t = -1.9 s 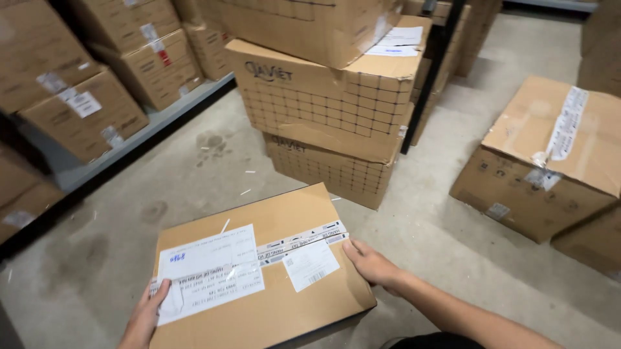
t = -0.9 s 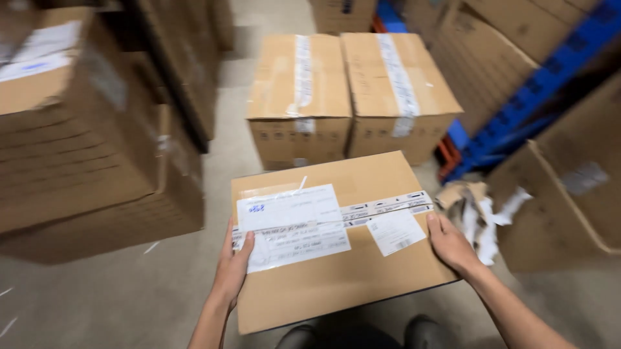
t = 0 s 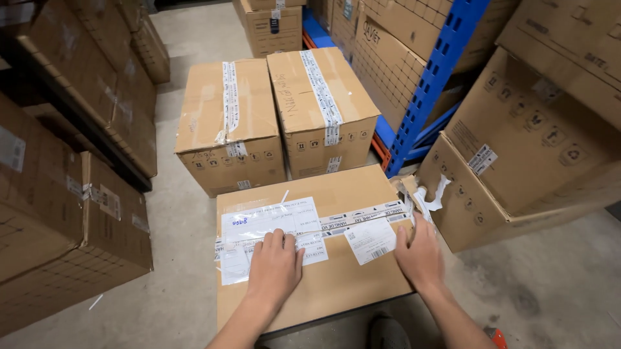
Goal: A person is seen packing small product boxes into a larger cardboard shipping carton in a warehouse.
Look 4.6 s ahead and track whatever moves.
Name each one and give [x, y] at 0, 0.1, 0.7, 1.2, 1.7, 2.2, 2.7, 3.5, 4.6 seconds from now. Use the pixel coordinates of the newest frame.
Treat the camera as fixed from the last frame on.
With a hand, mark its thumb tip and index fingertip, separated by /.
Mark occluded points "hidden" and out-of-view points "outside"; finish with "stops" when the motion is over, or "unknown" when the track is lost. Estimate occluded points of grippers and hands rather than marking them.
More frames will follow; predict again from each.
large white printed shipping label: [272, 256] [269, 256] [256, 261] [281, 254] [312, 276] [368, 264] [539, 256] [496, 141] [408, 186]
left hand: [301, 249]/[290, 246] [307, 246]/[290, 246] [328, 249]/[308, 260] [277, 266]/[256, 260] [336, 284]/[331, 297] [337, 273]/[317, 274] [320, 264]/[288, 241] [323, 267]/[289, 244] [248, 262]/[236, 246]
right hand: [403, 229]/[414, 213] [386, 225]/[402, 204] [345, 217]/[350, 196] [346, 218]/[351, 197] [346, 219]/[350, 199] [352, 250]/[340, 241] [530, 242]/[511, 238] [502, 131]/[501, 139] [276, 241]/[270, 231]

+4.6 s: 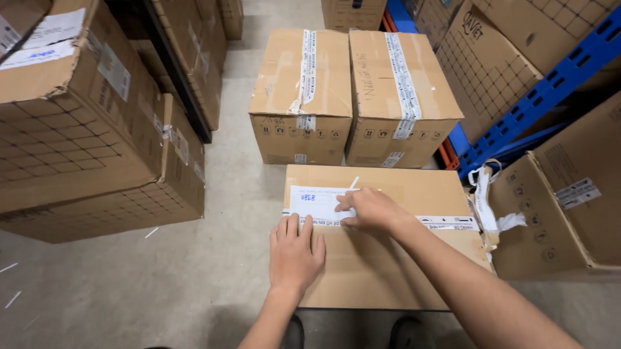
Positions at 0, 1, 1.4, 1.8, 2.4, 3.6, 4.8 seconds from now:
white label with blue handwriting: [325, 203] [325, 203] [325, 203] [338, 203] [340, 202] [346, 197] outside
left hand: [318, 237]/[309, 218] [324, 238]/[310, 219] [316, 236]/[304, 219] [317, 237]/[304, 213] [317, 236]/[302, 210] [318, 236]/[298, 209] [316, 239]/[297, 213]
right hand: [344, 223]/[337, 211] [316, 211]/[312, 199] [288, 205]/[287, 185] [313, 209]/[311, 189] [306, 200]/[308, 197] [286, 185]/[305, 181] outside

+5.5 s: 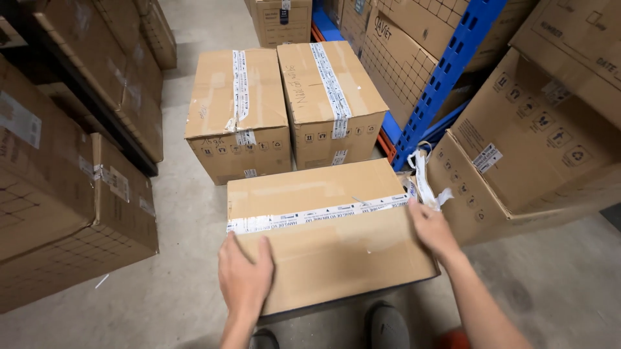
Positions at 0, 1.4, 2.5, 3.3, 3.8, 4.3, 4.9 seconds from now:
cardboard shipping carton: [325, 236] [324, 241] [316, 248] [286, 236] [305, 237] [306, 243] [306, 248]
left hand: [253, 239]/[229, 231] [256, 301]/[178, 292] [235, 216]/[230, 224] [249, 219]/[216, 198] [243, 245]/[246, 245] [241, 253]/[228, 256] [254, 331]/[245, 303]
right hand: [413, 195]/[405, 210] [430, 223]/[460, 206] [410, 280]/[418, 280] unknown

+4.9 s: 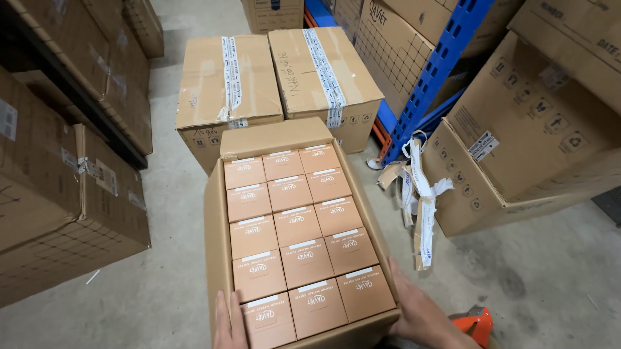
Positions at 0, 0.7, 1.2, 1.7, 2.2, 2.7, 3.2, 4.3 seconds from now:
pair of small peach product boxes: [330, 257] [330, 257] [330, 257] [330, 257] [335, 246] [336, 234] [318, 197] outside
left hand: [246, 322]/[236, 294] [242, 336]/[254, 297] [273, 344]/[255, 292] [305, 284]/[298, 252] [302, 277]/[310, 240] [317, 286]/[306, 238] [294, 232]/[296, 182] [67, 267]/outside
right hand: [375, 327]/[375, 260] [375, 329]/[378, 261] [379, 294]/[366, 261] [359, 278]/[323, 228] [359, 251]/[327, 233] [369, 268]/[339, 216] [349, 221]/[330, 178] [344, 212]/[340, 174]

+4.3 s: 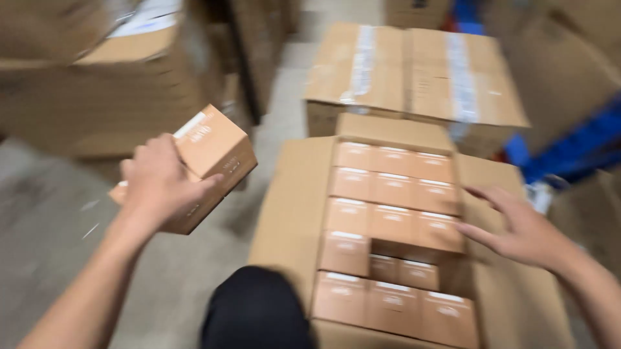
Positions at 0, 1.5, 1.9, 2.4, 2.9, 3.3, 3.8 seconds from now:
pair of small peach product boxes: [189, 173] [221, 262] stops
pair of small peach product boxes: [420, 315] [418, 295] [424, 293] [294, 175] [162, 239] [182, 246] [182, 246]
left hand: [221, 181]/[179, 160] [422, 335]/[409, 268] [434, 330]/[427, 278] [302, 206]/[250, 140] [186, 229]/[142, 236] [214, 206]/[159, 196] [322, 241]/[325, 241]
right hand: [461, 228]/[466, 189] [444, 325]/[422, 270] [458, 319]/[439, 270] [523, 222]/[527, 198] [483, 223]/[488, 202] [444, 246]/[445, 223] [339, 326]/[339, 290]

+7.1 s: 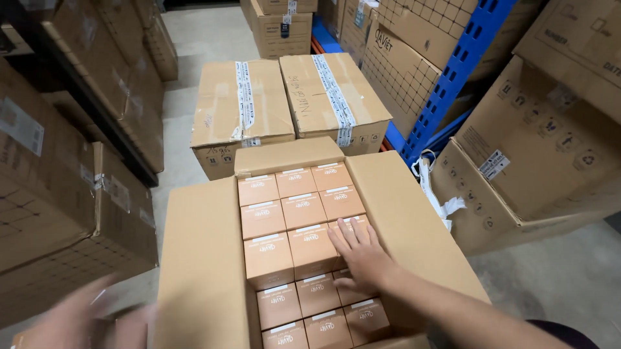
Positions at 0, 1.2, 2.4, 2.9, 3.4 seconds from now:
pair of small peach product boxes: [291, 251] [293, 271] [135, 279] [141, 328] [141, 328]
small peach product box: [352, 236] [359, 255] [509, 227] [442, 201] [197, 265]
left hand: [209, 294]/[181, 258] [314, 291]/[295, 244] [131, 274]/[122, 283] [112, 243]/[107, 253] [208, 281]/[186, 219]
right hand: [331, 280]/[329, 230] [350, 273]/[331, 241] [486, 198]/[518, 192] [417, 189]/[444, 154] [276, 241]/[286, 149]

